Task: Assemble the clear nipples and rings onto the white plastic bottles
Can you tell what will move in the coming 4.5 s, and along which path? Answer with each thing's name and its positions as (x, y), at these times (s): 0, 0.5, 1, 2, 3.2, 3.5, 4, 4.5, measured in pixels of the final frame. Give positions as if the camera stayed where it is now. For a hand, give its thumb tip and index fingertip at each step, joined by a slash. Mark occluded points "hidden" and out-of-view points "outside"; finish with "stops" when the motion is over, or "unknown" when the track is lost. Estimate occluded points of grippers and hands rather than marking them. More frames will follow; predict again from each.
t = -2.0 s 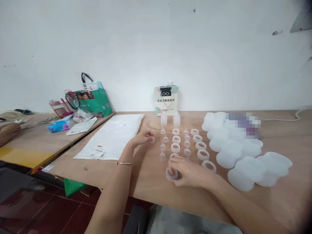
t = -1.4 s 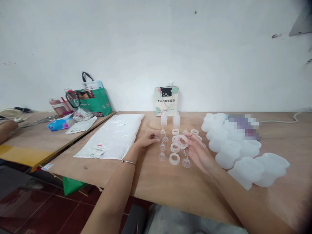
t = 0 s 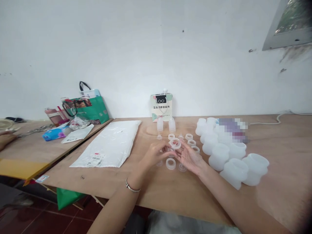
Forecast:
translucent screw ring: (175, 143) (172, 146) (171, 148) (172, 148) (178, 149) (176, 148) stops
clear silicone nipple: (169, 148) (171, 147) (171, 147) (171, 147) (177, 148) (176, 147) stops
left hand: (175, 155)/(172, 149) (174, 147)/(170, 140) (172, 143)/(172, 140) (170, 146)/(170, 145) (174, 145)/(173, 147) stops
right hand: (178, 141)/(175, 141) (176, 144)/(172, 142) (172, 149)/(171, 139) (172, 152)/(169, 141) (173, 146)/(175, 146) (175, 145)/(173, 144) (173, 146)/(173, 144) (176, 143)/(174, 143)

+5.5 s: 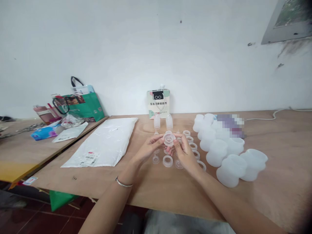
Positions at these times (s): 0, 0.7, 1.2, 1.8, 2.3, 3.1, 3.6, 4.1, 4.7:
translucent screw ring: (169, 139) (165, 134) (164, 134) (158, 127) (167, 127) (167, 129) (168, 128) (171, 127) (169, 129)
clear silicone nipple: (169, 138) (165, 134) (163, 133) (156, 125) (165, 123) (165, 126) (167, 124) (170, 122) (168, 124)
white plastic bottle: (231, 170) hidden hidden (176, 144) (173, 142) stops
left hand: (166, 139)/(172, 138) (162, 137)/(164, 129) (159, 134)/(161, 128) (157, 131)/(151, 122) (168, 133)/(165, 120) (168, 131)/(166, 129) (168, 129)/(171, 125) unknown

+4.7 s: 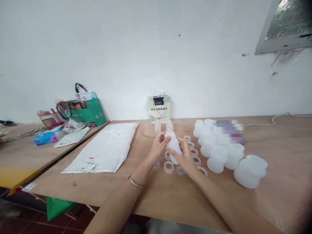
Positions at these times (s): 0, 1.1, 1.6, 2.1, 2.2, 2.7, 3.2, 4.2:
translucent screw ring: (170, 135) (169, 135) (170, 134) (173, 134) (173, 134) (171, 137) (171, 138) (141, 122)
clear silicone nipple: (169, 130) (167, 131) (169, 129) (173, 128) (172, 129) (170, 132) (170, 134) (140, 118)
white plastic bottle: (174, 149) (175, 153) (176, 153) (174, 148) (174, 149) (174, 152) (174, 152) (142, 128)
clear bottle cap: (157, 123) (157, 123) (157, 123) (158, 121) (158, 121) (168, 126) (170, 134) (140, 117)
right hand: (171, 148)/(175, 139) (173, 148)/(170, 145) (178, 147)/(169, 148) (170, 149)/(176, 139) (169, 150)/(174, 140) (169, 151)/(171, 140) (169, 152)/(171, 141) (175, 146)/(176, 138)

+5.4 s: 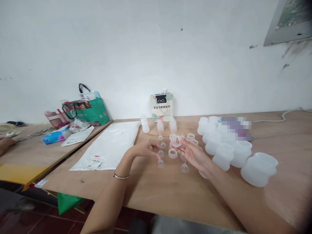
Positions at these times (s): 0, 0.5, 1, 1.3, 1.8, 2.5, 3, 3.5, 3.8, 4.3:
translucent screw ring: (176, 141) (179, 141) (176, 142) (176, 143) (174, 143) (171, 145) (174, 149) (169, 142) (167, 139) (171, 142)
clear silicone nipple: (160, 162) (160, 156) (171, 143) (174, 142) (174, 143) (171, 145) (174, 149) (176, 142) (177, 141) (175, 143)
left hand: (160, 159)/(163, 151) (160, 153)/(167, 150) (172, 144)/(175, 141) (175, 150)/(177, 144) (175, 150)/(175, 142) (177, 149)/(171, 143) (179, 155)/(174, 146) unknown
right hand: (180, 141)/(177, 142) (183, 138)/(177, 139) (180, 140)/(176, 139) (180, 140)/(176, 140) (177, 145)/(176, 142) (175, 147)/(175, 147) (174, 149)/(174, 148) (180, 143)/(181, 145) (181, 142)/(181, 142) (180, 144)/(179, 145)

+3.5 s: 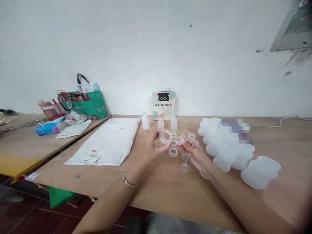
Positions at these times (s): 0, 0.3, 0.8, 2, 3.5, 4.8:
translucent screw ring: (172, 141) (169, 137) (174, 140) (175, 142) (176, 146) (177, 144)
clear silicone nipple: (180, 140) (181, 139) (178, 141) (176, 142) (177, 146) (177, 144)
right hand: (183, 142)/(183, 144) (185, 141)/(184, 141) (183, 143)/(182, 143) (181, 144)/(179, 138) (179, 147)/(179, 144) (177, 146)/(177, 141)

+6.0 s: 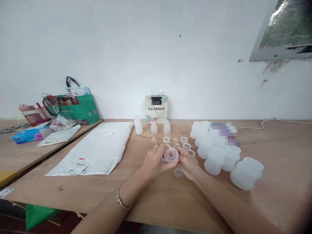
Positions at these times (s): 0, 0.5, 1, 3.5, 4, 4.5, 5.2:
left hand: (175, 159)/(169, 154) (173, 160)/(170, 149) (170, 157)/(172, 148) (174, 160)/(170, 145) (179, 166)/(178, 150) (180, 167)/(180, 152) (175, 160)/(176, 144)
right hand: (170, 154)/(171, 153) (172, 151)/(172, 150) (176, 148)/(172, 148) unknown

